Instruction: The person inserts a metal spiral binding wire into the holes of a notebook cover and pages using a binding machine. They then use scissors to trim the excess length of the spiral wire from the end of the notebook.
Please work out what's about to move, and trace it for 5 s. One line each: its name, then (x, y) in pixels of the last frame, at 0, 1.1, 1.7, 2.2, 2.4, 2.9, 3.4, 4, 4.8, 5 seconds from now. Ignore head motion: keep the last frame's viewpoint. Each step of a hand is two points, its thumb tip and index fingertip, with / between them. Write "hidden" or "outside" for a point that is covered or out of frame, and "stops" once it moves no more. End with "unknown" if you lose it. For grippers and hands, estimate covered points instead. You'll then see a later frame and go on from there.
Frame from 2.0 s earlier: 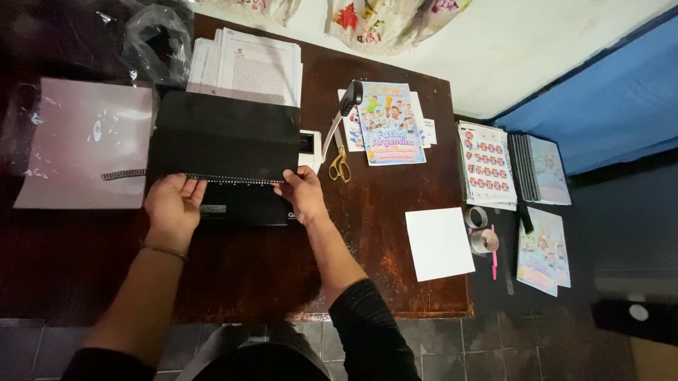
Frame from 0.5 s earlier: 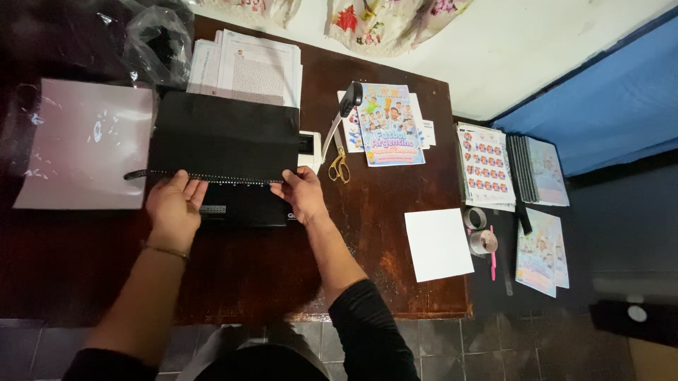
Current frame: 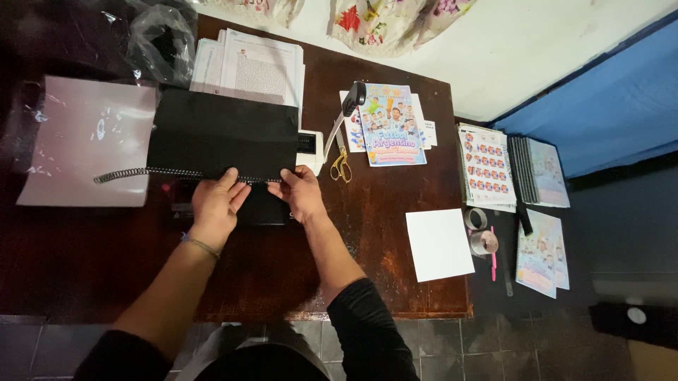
left hand: (234, 171)/(229, 170) (251, 180)/(248, 175) (256, 175)/(254, 178) (257, 180)/(254, 176) (257, 182)/(255, 173) (249, 176)/(247, 178) (251, 181)/(249, 177) (248, 177)/(246, 178) stops

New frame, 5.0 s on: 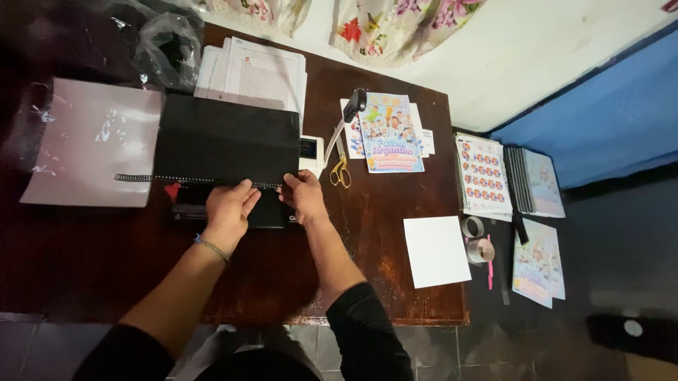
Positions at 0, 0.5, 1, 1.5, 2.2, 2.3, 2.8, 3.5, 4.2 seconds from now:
left hand: (247, 181)/(245, 180) (248, 179)/(246, 179) (251, 184)/(246, 177) (256, 177)/(254, 179) (262, 184)/(263, 182) (264, 181)/(264, 182) (268, 185)/(271, 185) (268, 182)/(268, 184) (267, 179)/(268, 186)

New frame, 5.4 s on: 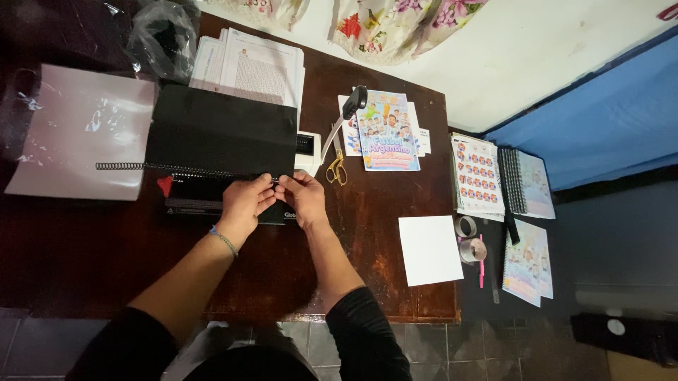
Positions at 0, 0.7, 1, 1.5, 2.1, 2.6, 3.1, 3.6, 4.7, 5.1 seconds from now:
left hand: (266, 176)/(266, 180) (265, 178)/(262, 179) (265, 179)/(261, 179) (268, 177)/(264, 177) (266, 182)/(262, 174) (258, 174)/(255, 174) (260, 180)/(258, 170) (254, 172)/(250, 171) (247, 172)/(243, 172) (247, 177)/(245, 166)

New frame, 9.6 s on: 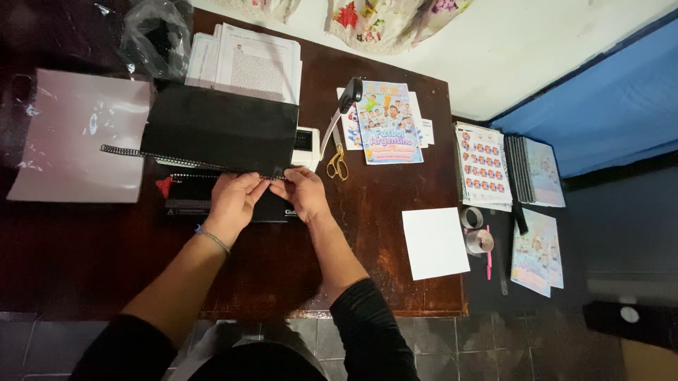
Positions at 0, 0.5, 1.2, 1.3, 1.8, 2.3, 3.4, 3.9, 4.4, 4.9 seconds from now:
left hand: (254, 175)/(253, 170) (250, 170)/(247, 170) (247, 164)/(244, 165) (247, 168)/(244, 169) (250, 174)/(245, 169) (249, 175)/(244, 162) (243, 166)/(239, 164) (244, 173)/(241, 166) (249, 171)/(247, 169) (255, 168)/(252, 166)

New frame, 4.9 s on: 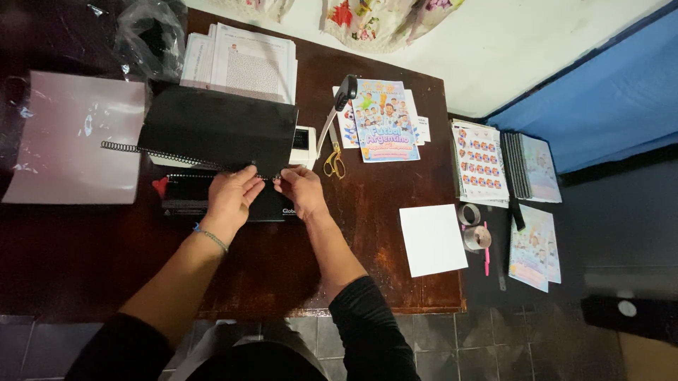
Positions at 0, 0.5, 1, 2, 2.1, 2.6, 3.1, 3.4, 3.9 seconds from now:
black spiral binding coil: (192, 161) (192, 160) (194, 160) (212, 165) (212, 166) (212, 167) (214, 165) (213, 166) (218, 169)
notebook with black cover: (219, 129) (220, 128) (222, 129) (234, 134) stops
left hand: (251, 169)/(248, 168) (263, 176)/(260, 166) (241, 168)/(238, 170) (183, 151)/(182, 151) (182, 154)/(183, 155) (176, 157)/(175, 159) (175, 153)/(179, 155) (176, 155)/(174, 160) (177, 162)/(172, 156)
right hand: (284, 169)/(285, 171) (285, 170)/(284, 172) (286, 170)/(287, 171) (300, 173)/(298, 172) (300, 172)/(299, 172) (301, 170)/(299, 170) stops

